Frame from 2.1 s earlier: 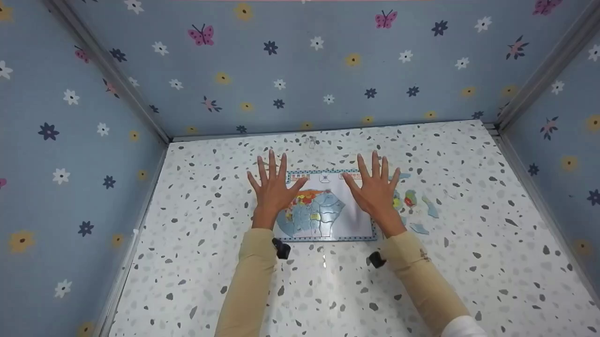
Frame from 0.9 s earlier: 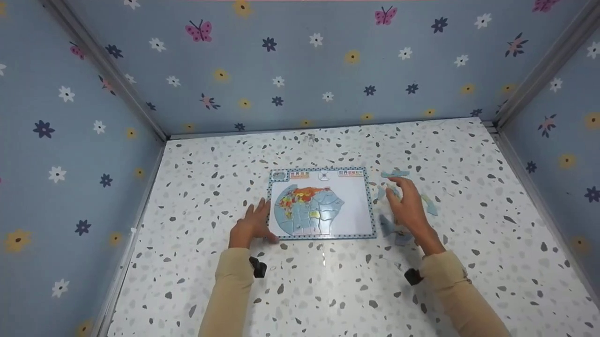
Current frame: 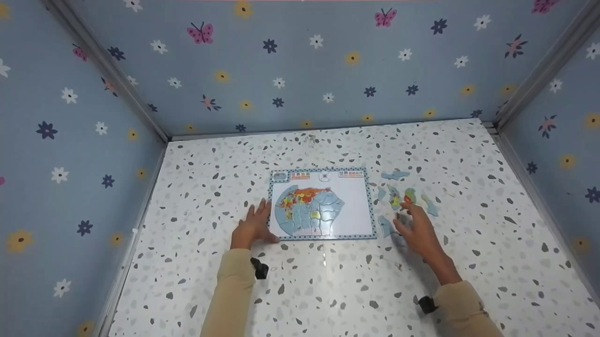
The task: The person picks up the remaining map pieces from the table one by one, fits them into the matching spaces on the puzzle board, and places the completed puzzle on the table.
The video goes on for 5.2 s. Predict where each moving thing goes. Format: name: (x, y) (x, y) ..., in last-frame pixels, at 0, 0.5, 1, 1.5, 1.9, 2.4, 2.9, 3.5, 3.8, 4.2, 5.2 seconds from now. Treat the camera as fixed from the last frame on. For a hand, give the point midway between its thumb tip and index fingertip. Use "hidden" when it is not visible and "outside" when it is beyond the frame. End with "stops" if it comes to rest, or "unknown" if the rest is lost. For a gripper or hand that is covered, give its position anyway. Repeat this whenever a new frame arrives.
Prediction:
small light blue puzzle piece: (401, 239) (401, 239) (401, 239) (401, 239) (404, 238) (404, 237) (403, 235) (393, 228) (384, 224) (372, 221) (346, 221)
right hand: (391, 207) (393, 220) (397, 233) (397, 235) (397, 236) (397, 236) (394, 233) (386, 225) (377, 222) (365, 217) (340, 218)

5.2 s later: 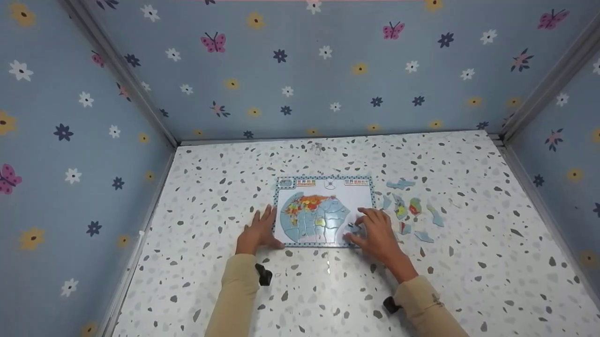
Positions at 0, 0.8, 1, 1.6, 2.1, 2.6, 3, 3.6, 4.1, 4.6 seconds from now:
right hand: (345, 226) (336, 231) (335, 231) (334, 231) (334, 231) (341, 229) (351, 228) (369, 227) (378, 233) (382, 229)

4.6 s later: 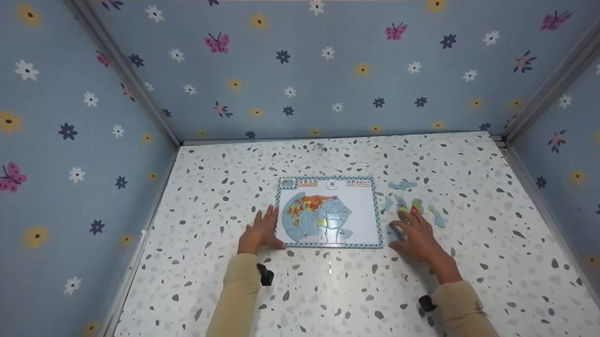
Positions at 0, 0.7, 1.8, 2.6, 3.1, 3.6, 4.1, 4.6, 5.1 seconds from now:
wide light blue puzzle piece: (394, 235) (395, 234) (394, 241) (393, 233) (389, 229) (383, 227) (373, 227) (366, 225) (359, 224)
right hand: (383, 230) (388, 230) (394, 227) (396, 217) (390, 214) (384, 211) (377, 211) (369, 210) (361, 209)

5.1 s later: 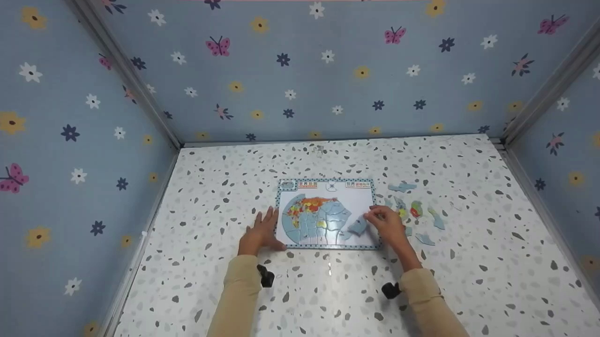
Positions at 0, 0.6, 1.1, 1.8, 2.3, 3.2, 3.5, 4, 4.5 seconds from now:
right hand: (360, 211) (354, 210) (351, 210) (350, 210) (351, 213) (350, 217) (350, 219) (350, 219) (363, 218)

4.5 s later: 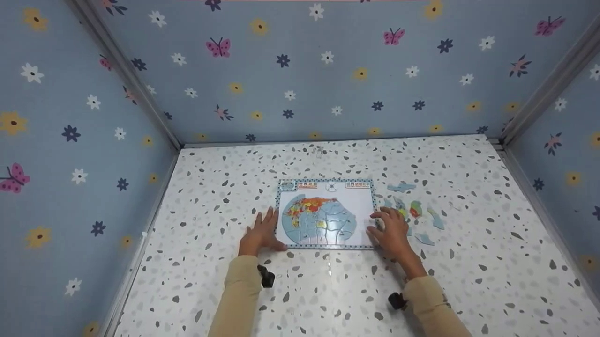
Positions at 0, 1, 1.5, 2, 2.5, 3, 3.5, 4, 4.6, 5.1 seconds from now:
tapered light blue puzzle piece: (425, 240) (425, 240) (425, 240) (425, 240) (425, 239) (425, 239) (425, 239) (423, 237) (420, 232) (413, 226)
right hand: (362, 218) (389, 222) (402, 227) (414, 231) (420, 235) (420, 234) (419, 233) (419, 232) (415, 229) (408, 222)

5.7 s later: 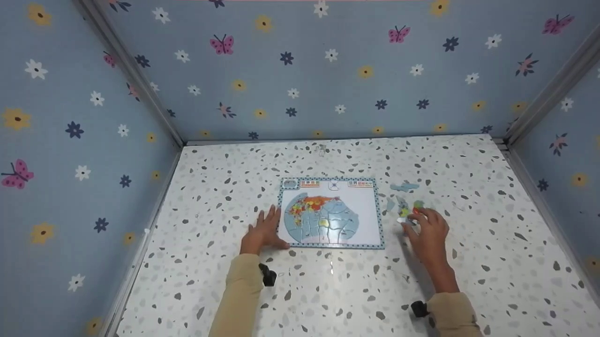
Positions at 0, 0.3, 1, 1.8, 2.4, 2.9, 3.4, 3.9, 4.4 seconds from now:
tapered light blue puzzle piece: (407, 221) (400, 221) (385, 225) (369, 231) (362, 236) (358, 238) stops
right hand: (399, 217) (391, 216) (375, 219) (362, 225) (353, 230) (349, 233) (347, 233) (349, 234) (352, 233)

